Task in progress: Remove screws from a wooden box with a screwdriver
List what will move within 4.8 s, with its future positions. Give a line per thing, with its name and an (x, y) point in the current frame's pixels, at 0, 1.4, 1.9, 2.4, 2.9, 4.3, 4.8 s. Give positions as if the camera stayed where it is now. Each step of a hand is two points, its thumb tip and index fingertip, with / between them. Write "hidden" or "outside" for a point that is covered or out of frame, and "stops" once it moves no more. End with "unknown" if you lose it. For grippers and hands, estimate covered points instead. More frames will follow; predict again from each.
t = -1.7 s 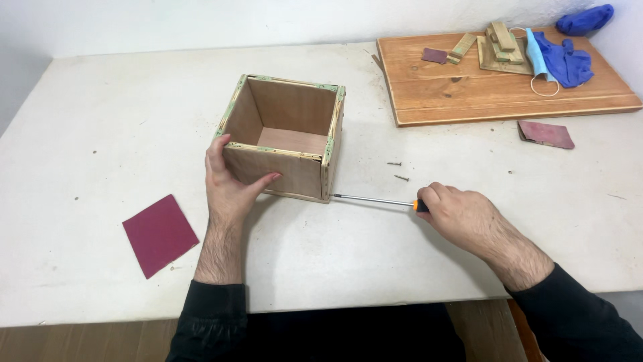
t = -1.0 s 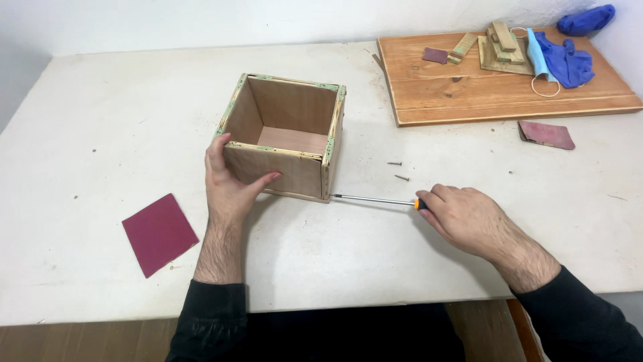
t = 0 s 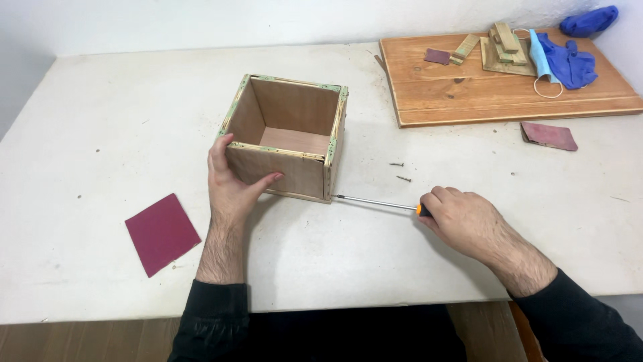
black and orange screwdriver: (417, 209) (419, 212) (426, 216) (442, 217) (450, 220) (430, 223) (430, 223)
small metal screw: (335, 196) (336, 197) (344, 199) (356, 211) (367, 217) hidden (419, 179)
left hand: (282, 177)/(231, 133) (281, 177)/(230, 132) (281, 177)/(230, 132) (281, 176)/(214, 129) (371, 223)/(361, 202) (381, 209)/(376, 197) (331, 166)/(314, 158)
right hand: (424, 217)/(428, 204) (434, 222)/(433, 206) (439, 227)/(440, 210) (455, 227)/(452, 213) (463, 230)/(459, 215) (407, 199)/(406, 194) (432, 191)/(436, 183)

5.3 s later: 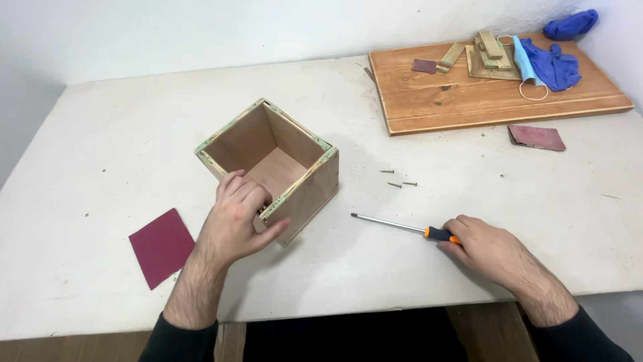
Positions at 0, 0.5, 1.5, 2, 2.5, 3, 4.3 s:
open wooden box: (273, 169) (284, 176) (284, 175) (285, 175) (285, 175) (286, 175) (276, 170)
black and orange screwdriver: (426, 232) (411, 225) (411, 221) (409, 221) (410, 221) (409, 225) (415, 225)
left hand: (287, 223)/(265, 207) (283, 123)/(246, 105) (288, 128)/(249, 117) (289, 129)/(249, 119) (289, 130)/(249, 120) (287, 126)/(250, 117) (423, 236)/(399, 249)
right hand: (443, 246)/(454, 240) (435, 238)/(416, 241) (438, 232)/(420, 239) (437, 228)/(418, 240) (434, 241)/(436, 215) (438, 249)/(443, 233) (450, 264)/(473, 251)

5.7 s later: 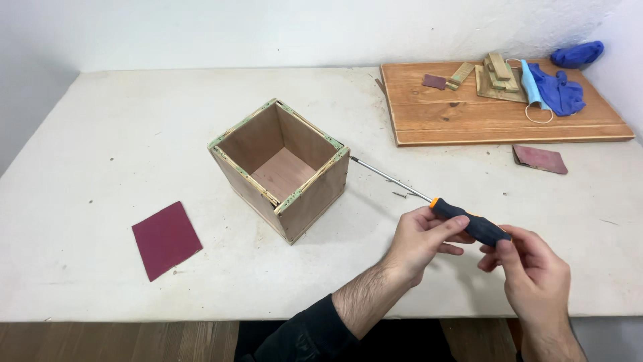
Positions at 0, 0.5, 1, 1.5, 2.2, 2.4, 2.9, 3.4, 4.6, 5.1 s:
open wooden box: (283, 169) (283, 169) (283, 169) (283, 169) (283, 169) (283, 169) (285, 168) (286, 166) (261, 173) (274, 175)
black and orange screwdriver: (433, 203) (434, 203) (430, 210) (430, 212) (435, 232) (406, 248) (385, 235) (384, 235) (411, 223) (418, 235)
small metal screw: (352, 157) (352, 157) (352, 157) (353, 157) (351, 157) (351, 157) (351, 157) (349, 152) (396, 179) (396, 179)
left hand: (465, 219)/(463, 219) (471, 211)/(468, 215) (473, 222)/(467, 229) (470, 223)/(464, 222) (437, 262)/(408, 254) (315, 143)/(297, 152) (271, 132)/(239, 128) (273, 134)/(240, 129) (205, 165)/(203, 166) (219, 178)/(214, 179)
right hand: (491, 246)/(499, 224) (497, 243)/(502, 230) (476, 260)/(500, 237) (477, 258)/(489, 237) (476, 254)/(474, 246) (447, 265)/(446, 254) (398, 240)/(403, 218) (353, 155)/(349, 164) (433, 243)/(429, 241) (451, 256)/(434, 248)

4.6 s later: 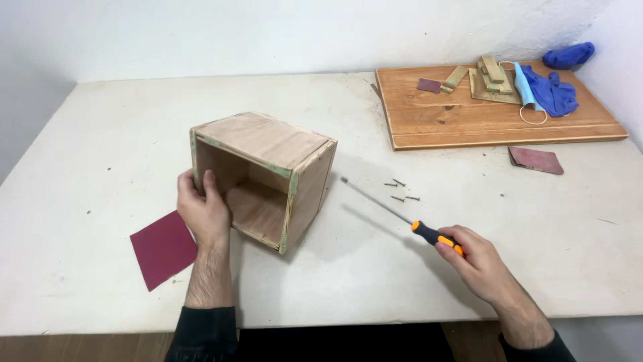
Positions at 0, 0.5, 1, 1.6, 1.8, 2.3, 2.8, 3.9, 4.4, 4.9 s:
open wooden box: (263, 179) (276, 180) (274, 184) (281, 186) stops
black and orange screwdriver: (415, 226) (423, 239) (413, 253) (406, 256) (406, 255) (406, 255) (404, 253) (407, 263) (405, 259) (403, 258)
left hand: (208, 172)/(205, 173) (222, 185)/(216, 186) (209, 193)/(206, 176) (274, 130)/(242, 140) stops
right hand: (437, 246)/(433, 244) (457, 260)/(439, 251) (450, 269)/(429, 270) (441, 267)/(421, 277) (442, 267)/(421, 277) (442, 267)/(422, 276) (436, 275)/(422, 264) (440, 295)/(437, 272) (449, 279)/(427, 272) (447, 277)/(424, 272)

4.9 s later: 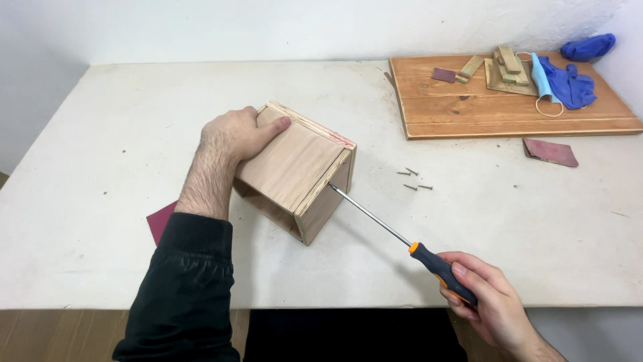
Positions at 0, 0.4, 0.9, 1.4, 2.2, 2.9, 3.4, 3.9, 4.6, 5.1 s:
right hand: (456, 267)/(433, 262) (457, 270)/(435, 262) (439, 284)/(441, 257) (443, 277)/(450, 256) (429, 274)/(447, 255) (434, 272)/(437, 244) (433, 280)/(438, 253) (436, 274)/(444, 255) (441, 280)/(450, 250) (437, 280)/(454, 255)

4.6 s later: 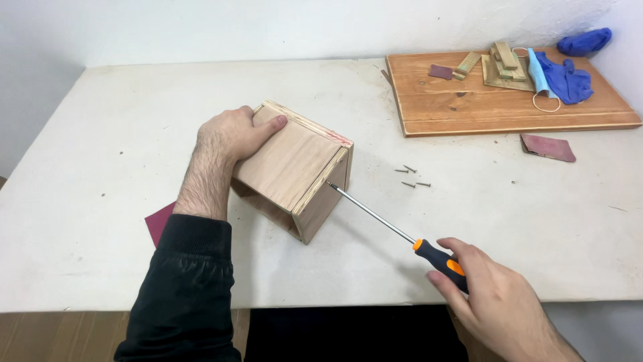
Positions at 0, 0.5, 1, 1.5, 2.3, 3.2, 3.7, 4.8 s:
black and orange screwdriver: (417, 244) (421, 244) (420, 244) (421, 243) (423, 240) (425, 218) stops
right hand: (439, 276)/(448, 246) (435, 276)/(451, 250) (447, 264)/(451, 251) (445, 268)/(454, 243) (450, 269)/(458, 250) (444, 242)/(441, 226) (441, 242)/(443, 222) (451, 229)/(443, 216)

